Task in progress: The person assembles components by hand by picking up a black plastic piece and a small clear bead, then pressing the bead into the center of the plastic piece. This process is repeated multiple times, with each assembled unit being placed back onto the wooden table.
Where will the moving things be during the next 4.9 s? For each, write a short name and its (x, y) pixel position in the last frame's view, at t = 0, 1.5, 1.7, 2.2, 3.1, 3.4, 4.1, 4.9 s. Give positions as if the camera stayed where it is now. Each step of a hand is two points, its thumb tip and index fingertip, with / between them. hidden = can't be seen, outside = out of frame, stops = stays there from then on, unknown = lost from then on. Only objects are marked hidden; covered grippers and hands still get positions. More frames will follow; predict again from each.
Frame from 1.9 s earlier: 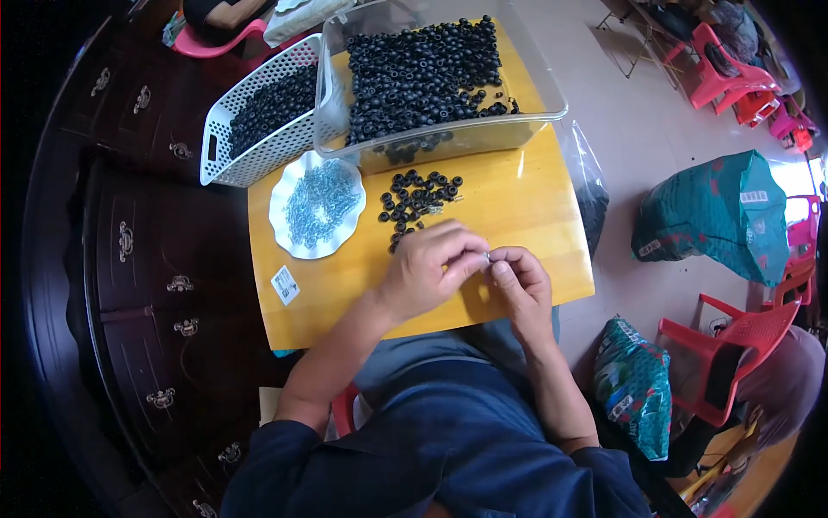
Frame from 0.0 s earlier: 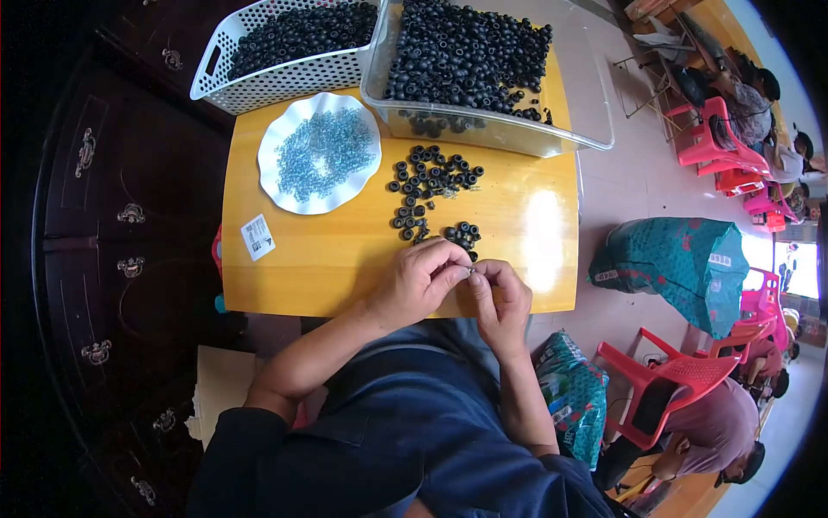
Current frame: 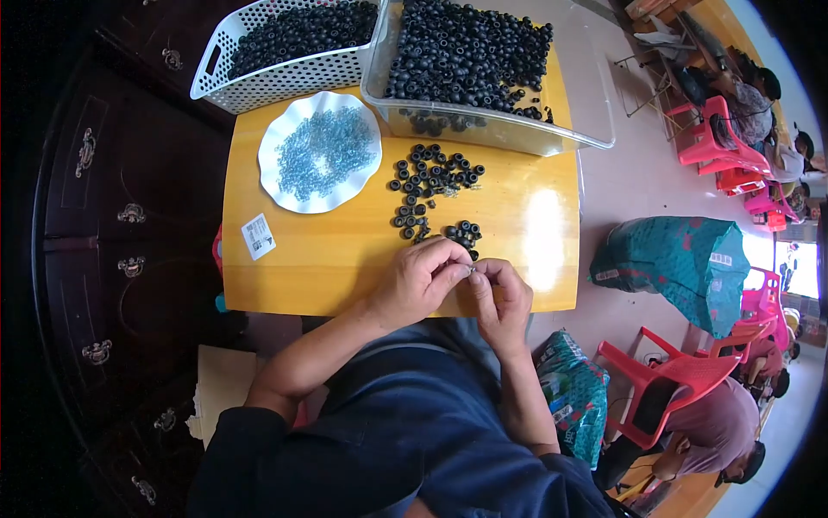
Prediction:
black round plastic piece: hidden (487, 263) (495, 269) (509, 267) (491, 277) (485, 293) (523, 271) (520, 274)
small clear bead: (471, 269) (456, 250) (465, 262) (496, 267) hidden hidden hidden hidden
left hand: (464, 267)/(463, 263) (447, 251)/(444, 247) (457, 260)/(456, 257) (488, 268)/(487, 264) (482, 279)/(481, 275) (472, 294)/(466, 286) (464, 263)/(466, 254) (466, 266)/(462, 263)
right hand: (476, 277)/(476, 271) (481, 264)/(492, 257) (490, 276)/(495, 262) (512, 272)/(507, 257) (493, 279)/(497, 271) (490, 300)/(490, 283) (527, 283)/(529, 259) (528, 282)/(524, 263)

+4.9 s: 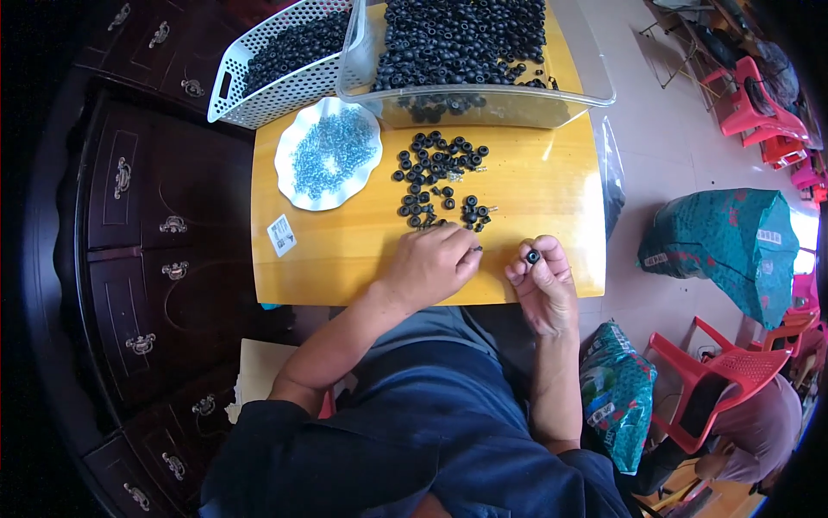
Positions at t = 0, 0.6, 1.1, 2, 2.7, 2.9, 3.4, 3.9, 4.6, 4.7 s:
black round plastic piece: (532, 256) (509, 261) (502, 267) (486, 284) (485, 277) (477, 276) (486, 289) (482, 289) (478, 302) (476, 299)
small black plastic insert: (477, 247) (495, 266) (496, 270) hidden hidden hidden hidden hidden hidden hidden
left hand: (475, 251)/(469, 248) (489, 271)/(486, 262) (490, 271)/(491, 263) (477, 302)/(504, 278) (479, 285)/(496, 272) (478, 286)/(488, 273) (481, 305)/(493, 282) (486, 304)/(492, 282) (484, 321)/(484, 299) (483, 319)/(483, 297)
right hand: (539, 265)/(537, 244) (514, 266)/(515, 254) (504, 269)/(507, 258) (492, 287)/(501, 267) (492, 277)/(502, 267) (480, 275)/(497, 269) (492, 288)/(505, 276) (494, 292)/(498, 277) (489, 300)/(501, 283) (488, 299)/(500, 283)

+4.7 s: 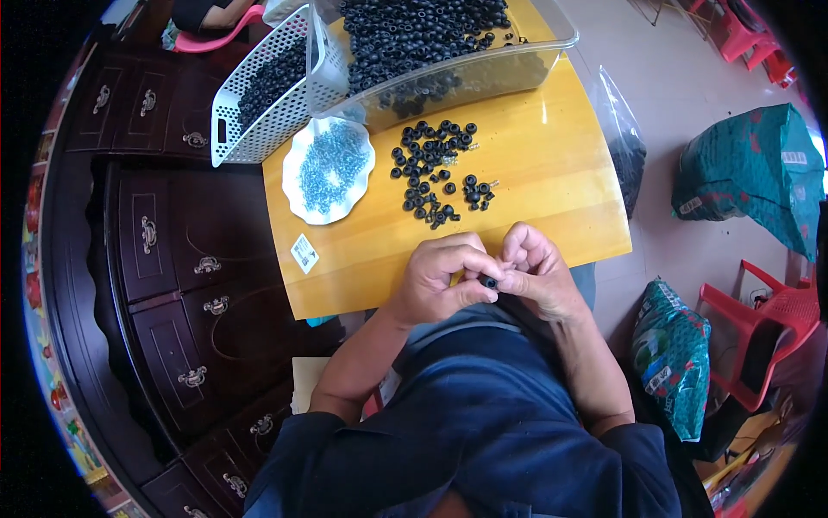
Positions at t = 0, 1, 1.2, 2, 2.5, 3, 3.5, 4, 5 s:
black round plastic piece: (488, 281) (207, 145) hidden hidden hidden hidden hidden hidden hidden
black round plastic piece: hidden hidden hidden (438, 221) (439, 223) (485, 256) (495, 248) (491, 246) (480, 254)
left hand: (499, 300)/(495, 278) (221, 143)/(208, 127) (233, 105)/(226, 91) (439, 228)/(435, 214) (444, 231)/(438, 217) (478, 263)/(488, 245) (486, 251)/(491, 243) (480, 245)/(490, 234) (470, 254)/(471, 222)
right hand: (500, 279)/(511, 260) (498, 258)/(512, 247) (499, 258)/(511, 247) (501, 251)/(506, 243) (499, 250)/(503, 244) (498, 250)/(498, 243) (501, 247)/(495, 236) (497, 251)/(490, 235) (481, 261)/(487, 248)

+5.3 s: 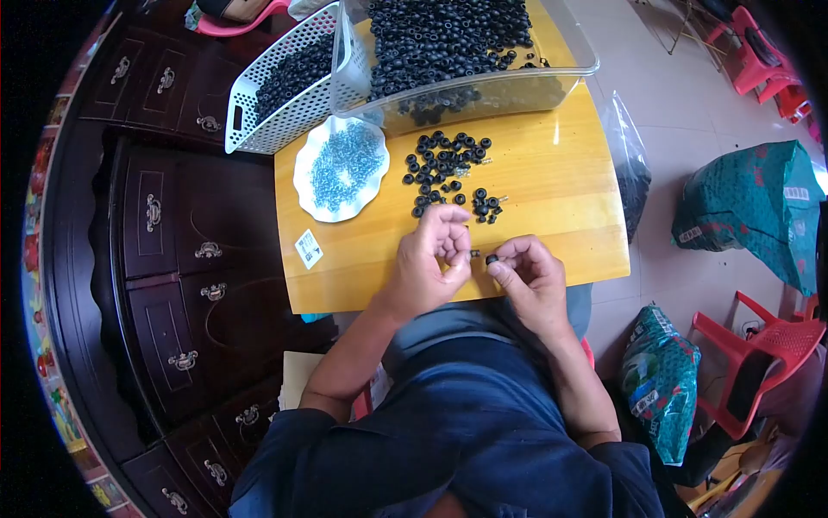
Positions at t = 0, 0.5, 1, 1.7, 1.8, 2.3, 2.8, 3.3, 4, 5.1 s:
black round plastic piece: (492, 260) (516, 242) (520, 240) (518, 240) (518, 240) (529, 238) (528, 246) (524, 250) (528, 257) (515, 247)
small black plastic insert: hidden hidden hidden hidden hidden hidden hidden hidden (464, 228) (498, 243)
left hand: (465, 254)/(464, 217) (466, 227)/(479, 196) (493, 206)/(504, 187) (500, 202)/(506, 192) (500, 203)/(503, 196) (502, 199)/(512, 191) (514, 245)/(518, 238) (511, 253)/(518, 241) (466, 235)/(464, 221) (493, 246)/(499, 234)
right hand: (491, 269)/(499, 259) (516, 251)/(525, 240) (521, 247)/(529, 235) (523, 246)/(526, 239) (522, 246)/(525, 239) (536, 241)/(534, 226) (531, 248)/(527, 233) (527, 250)/(524, 239) (542, 261)/(533, 240) (525, 250)/(519, 237)

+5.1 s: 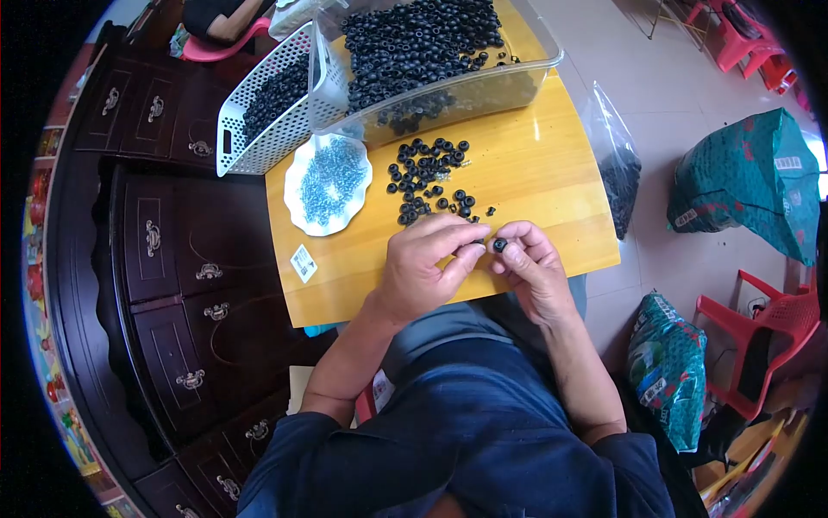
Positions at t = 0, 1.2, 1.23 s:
small black plastic insert: (480, 242) (490, 260) (490, 259)
left hand: (475, 246)/(479, 233) (488, 266)/(483, 254) (488, 268)/(483, 255)

